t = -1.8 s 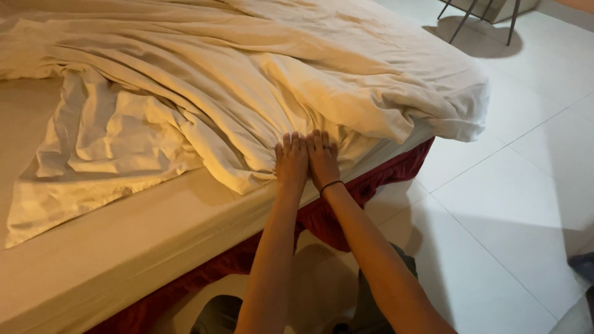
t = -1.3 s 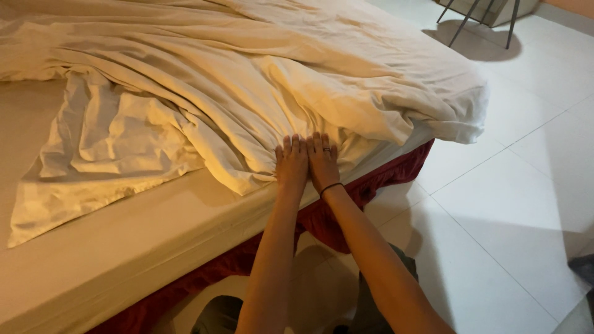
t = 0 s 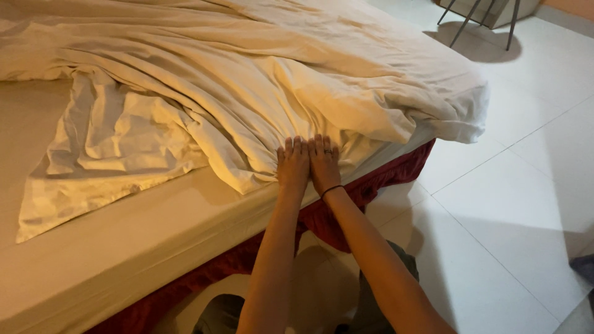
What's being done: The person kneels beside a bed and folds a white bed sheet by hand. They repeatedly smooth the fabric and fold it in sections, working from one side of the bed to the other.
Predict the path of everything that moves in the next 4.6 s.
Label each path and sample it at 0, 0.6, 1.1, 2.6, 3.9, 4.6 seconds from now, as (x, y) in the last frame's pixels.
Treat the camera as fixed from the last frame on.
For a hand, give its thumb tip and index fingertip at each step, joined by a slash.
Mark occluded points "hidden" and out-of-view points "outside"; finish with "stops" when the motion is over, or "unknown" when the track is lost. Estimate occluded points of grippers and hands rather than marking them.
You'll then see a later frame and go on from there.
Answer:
left hand: (304, 154)/(302, 140) (302, 156)/(302, 142) (302, 155)/(301, 142) (299, 158)/(298, 148) (296, 162)/(295, 150) (283, 162)/(278, 146)
right hand: (311, 159)/(311, 138) (310, 161)/(311, 140) (311, 160)/(310, 140) (307, 165)/(307, 145) (305, 169)/(304, 147) (290, 173)/(288, 145)

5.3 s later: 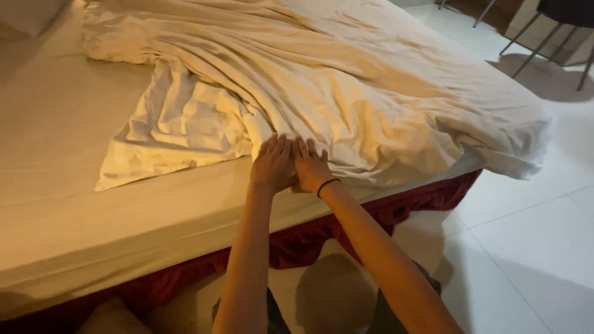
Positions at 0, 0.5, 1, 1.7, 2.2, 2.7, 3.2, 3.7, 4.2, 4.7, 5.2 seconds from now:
white bed sheet: (303, 88) (305, 88) (310, 83) (307, 71) (305, 67) (306, 69) (305, 71) (305, 75) (310, 78) stops
left hand: (298, 173)/(289, 138) (266, 166)/(260, 137) (248, 154)/(245, 133) (255, 133)/(251, 117) (256, 135)/(254, 117) (258, 139)/(257, 124) (258, 139)/(257, 126) (257, 144)/(256, 132) (254, 147)/(255, 135) stops
right hand: (294, 193)/(294, 140) (270, 174)/(270, 135) (255, 162)/(253, 132) (265, 135)/(262, 114) (263, 126)/(262, 111) (265, 131)/(264, 115) (264, 130)/(264, 117) (264, 136)/(263, 123) (261, 142)/(260, 128) stops

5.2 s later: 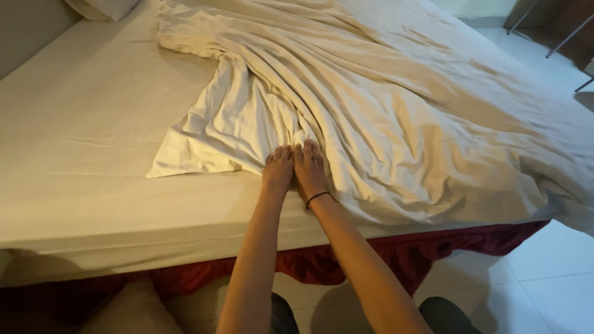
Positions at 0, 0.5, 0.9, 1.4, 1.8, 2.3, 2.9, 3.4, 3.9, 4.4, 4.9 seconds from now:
white bed sheet: (362, 95) (364, 94) (366, 95) (374, 93) (364, 90) (353, 88) (344, 80) (346, 83) (346, 85) stops
left hand: (291, 162)/(293, 148) (288, 165)/(289, 151) (286, 166)/(288, 152) (289, 164)/(289, 150) (290, 158)/(292, 138) (297, 158)/(296, 145) (300, 155)/(299, 140) (298, 155)/(296, 141) (295, 159)/(295, 145) (292, 164)/(292, 149) (289, 165)/(290, 150)

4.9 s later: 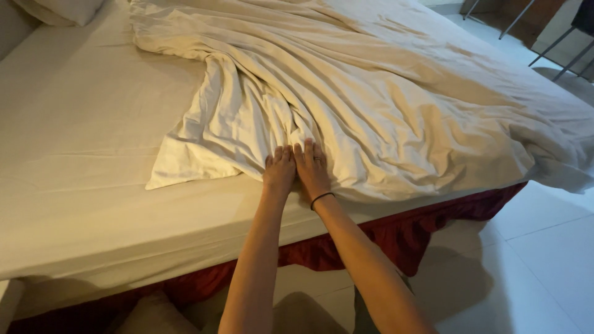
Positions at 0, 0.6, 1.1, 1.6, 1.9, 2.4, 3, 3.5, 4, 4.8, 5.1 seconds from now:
white bed sheet: (343, 85) (345, 88) (349, 92) (352, 94) (353, 94) (350, 93) (343, 97) (337, 95) (348, 93) (347, 95) (330, 94)
left hand: (291, 163)/(290, 149) (288, 169)/(288, 153) (285, 173)/(287, 156) (284, 175)/(286, 158) (283, 175)/(285, 159) (272, 181)/(273, 160) (243, 166)/(244, 147) (246, 168)/(248, 152) (244, 168)/(245, 155) (244, 167)/(243, 161) (248, 168)/(248, 154)
right hand: (300, 160)/(297, 144) (296, 165)/(294, 150) (294, 169)/(292, 153) (294, 172)/(291, 156) (291, 174)/(289, 157) (280, 174)/(276, 157) (256, 164)/(253, 144) (255, 166)/(256, 148) (253, 168)/(254, 150) (257, 167)/(257, 148) (258, 164)/(256, 145)

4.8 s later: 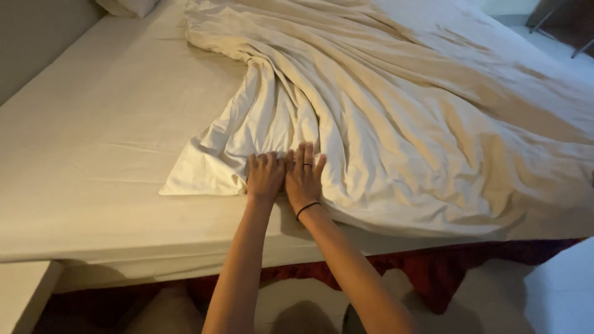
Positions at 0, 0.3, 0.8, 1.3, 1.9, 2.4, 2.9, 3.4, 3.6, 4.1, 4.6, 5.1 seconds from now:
white bed sheet: (390, 104) (373, 101) (356, 100) stops
left hand: (277, 166)/(276, 160) (281, 168)/(282, 154) (286, 168)/(289, 152) (285, 164)/(289, 149) (284, 166)/(289, 152) (283, 169)/(288, 153) (284, 168)/(289, 154) (285, 169)/(288, 157) stops

